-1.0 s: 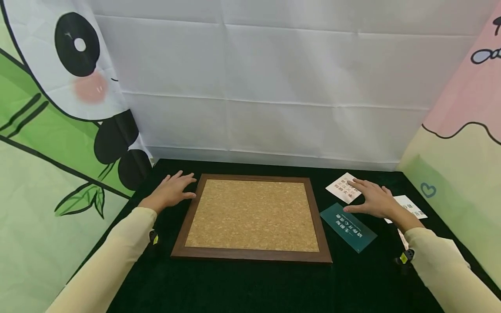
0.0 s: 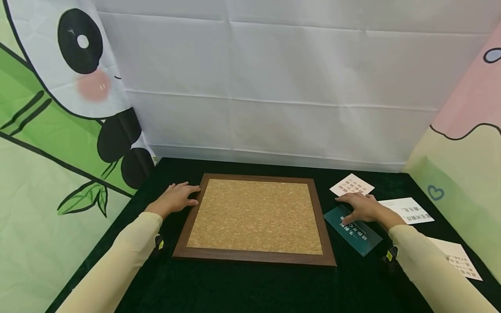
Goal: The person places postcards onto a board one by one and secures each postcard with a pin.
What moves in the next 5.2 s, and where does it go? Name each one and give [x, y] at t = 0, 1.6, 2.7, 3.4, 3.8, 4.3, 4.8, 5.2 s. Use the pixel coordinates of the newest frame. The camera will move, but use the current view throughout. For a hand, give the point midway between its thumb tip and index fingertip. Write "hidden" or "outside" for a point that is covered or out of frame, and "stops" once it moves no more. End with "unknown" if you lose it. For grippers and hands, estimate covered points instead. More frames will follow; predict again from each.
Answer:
teal postcard with white text: [353, 230] [360, 234] [367, 236] [369, 233] [369, 230] [372, 228] [366, 211] [357, 196]
right hand: [330, 211] [347, 214] [369, 219] [381, 220] [389, 224] [394, 228] [388, 214] [376, 202]

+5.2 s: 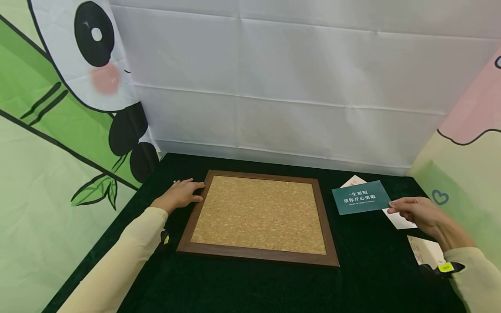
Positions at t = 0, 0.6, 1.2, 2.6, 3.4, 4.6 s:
teal postcard with white text: [362, 197] [346, 184] [329, 176] [252, 182] [236, 187] [234, 190]
right hand: [380, 205] [362, 190] [344, 182] [264, 186] [247, 195] [245, 191]

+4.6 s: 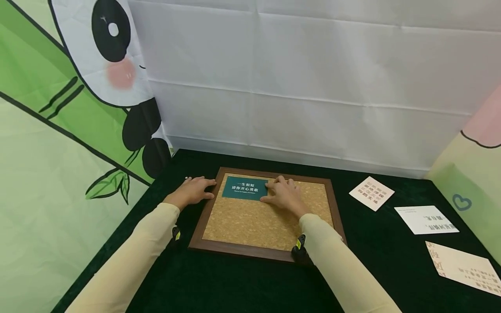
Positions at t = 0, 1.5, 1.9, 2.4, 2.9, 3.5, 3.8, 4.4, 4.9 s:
small white push pin: hidden hidden [196, 194] [198, 193] [200, 191] [201, 184] [208, 177] [229, 178] [230, 178]
left hand: [208, 188] [190, 194] [189, 191] [190, 194] [192, 190] [194, 184] [201, 178] [221, 177] [221, 175]

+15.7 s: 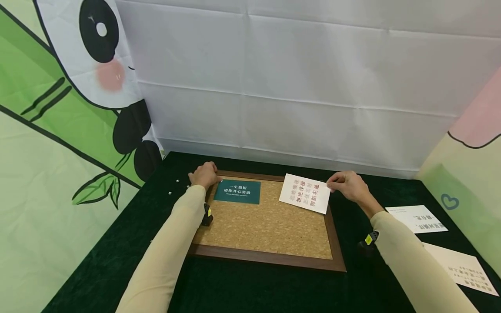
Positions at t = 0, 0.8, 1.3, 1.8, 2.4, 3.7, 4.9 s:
white postcard with red characters: [305, 194] [290, 195] stops
left hand: [212, 174] [213, 174] [213, 174] [213, 174] [213, 174] [181, 184] [184, 187]
right hand: [320, 185] [301, 184] [302, 185] [305, 193] stops

